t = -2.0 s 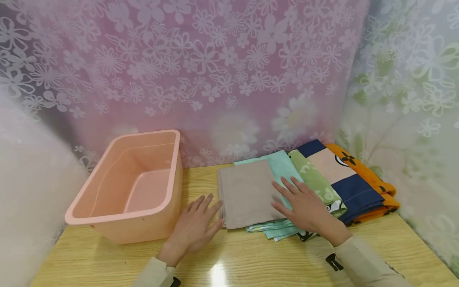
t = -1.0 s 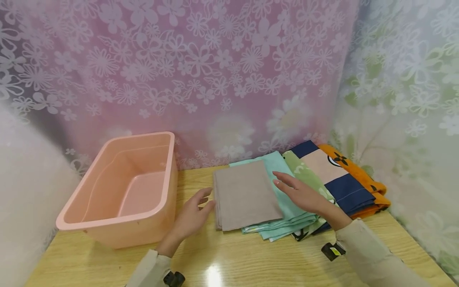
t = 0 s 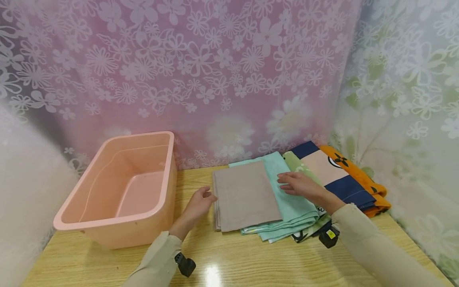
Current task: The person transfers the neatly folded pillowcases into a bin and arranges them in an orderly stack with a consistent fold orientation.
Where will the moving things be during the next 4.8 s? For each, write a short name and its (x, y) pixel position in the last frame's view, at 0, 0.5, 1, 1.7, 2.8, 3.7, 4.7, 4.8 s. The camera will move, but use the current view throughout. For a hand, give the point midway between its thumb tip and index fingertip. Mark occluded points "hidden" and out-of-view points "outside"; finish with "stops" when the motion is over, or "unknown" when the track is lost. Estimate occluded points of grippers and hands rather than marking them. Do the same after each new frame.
folded gray-beige pillowcase: (245, 196) (245, 196) (245, 196) (245, 195) (245, 195) (245, 195) (245, 188) (245, 186)
right hand: (283, 175) (280, 183) (277, 185) (274, 187) (271, 190) (271, 185) (272, 173) (273, 171)

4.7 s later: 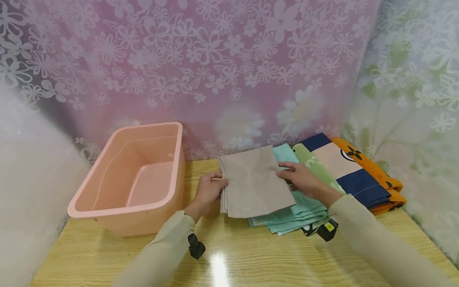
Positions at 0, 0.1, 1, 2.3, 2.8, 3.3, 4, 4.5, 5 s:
folded gray-beige pillowcase: (255, 182) (255, 180) (259, 171) (212, 153) (190, 152) (171, 147) (153, 149) (139, 157) (131, 166)
left hand: (232, 178) (232, 177) (229, 162) (188, 140) (173, 136) (154, 135) (136, 139) (126, 147) (119, 158)
right hand: (282, 167) (284, 165) (286, 149) (245, 130) (225, 130) (208, 128) (188, 132) (173, 140) (166, 145)

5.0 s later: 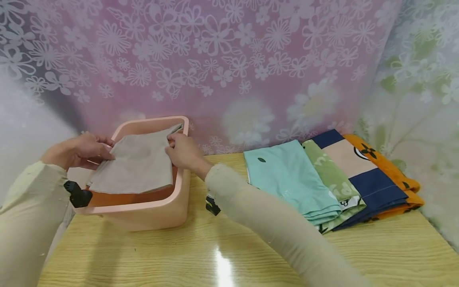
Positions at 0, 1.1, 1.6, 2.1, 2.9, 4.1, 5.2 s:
folded gray-beige pillowcase: (136, 163) (137, 165) (137, 166) (137, 166) (155, 182) stops
left hand: (124, 154) (125, 157) (125, 158) (126, 158) (138, 151) (205, 163) (241, 179)
right hand: (172, 141) (174, 144) (174, 144) (173, 145) (163, 155) (239, 156) (279, 169)

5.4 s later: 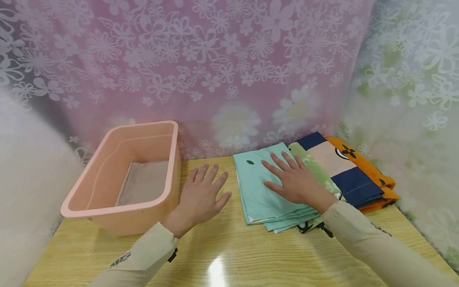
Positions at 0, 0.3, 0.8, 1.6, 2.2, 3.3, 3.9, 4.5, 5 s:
folded mint-green pillowcase: (270, 192) (270, 192) (270, 192) (270, 192) (270, 192) (277, 178) (280, 184) stops
left hand: (233, 183) (237, 184) (242, 187) (240, 180) (241, 182) (253, 185) (259, 184) stops

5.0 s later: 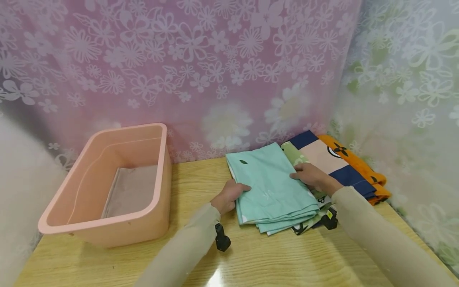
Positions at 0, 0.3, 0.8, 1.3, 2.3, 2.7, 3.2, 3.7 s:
folded mint-green pillowcase: (270, 187) (267, 188) (266, 188) (267, 185) (259, 176) (253, 168) (240, 159) hidden
left hand: (251, 184) (248, 184) (242, 186) (242, 179) (229, 163) (222, 156) (209, 145) unknown
right hand: (295, 172) (294, 171) (291, 171) (292, 166) (286, 155) (286, 144) (276, 134) unknown

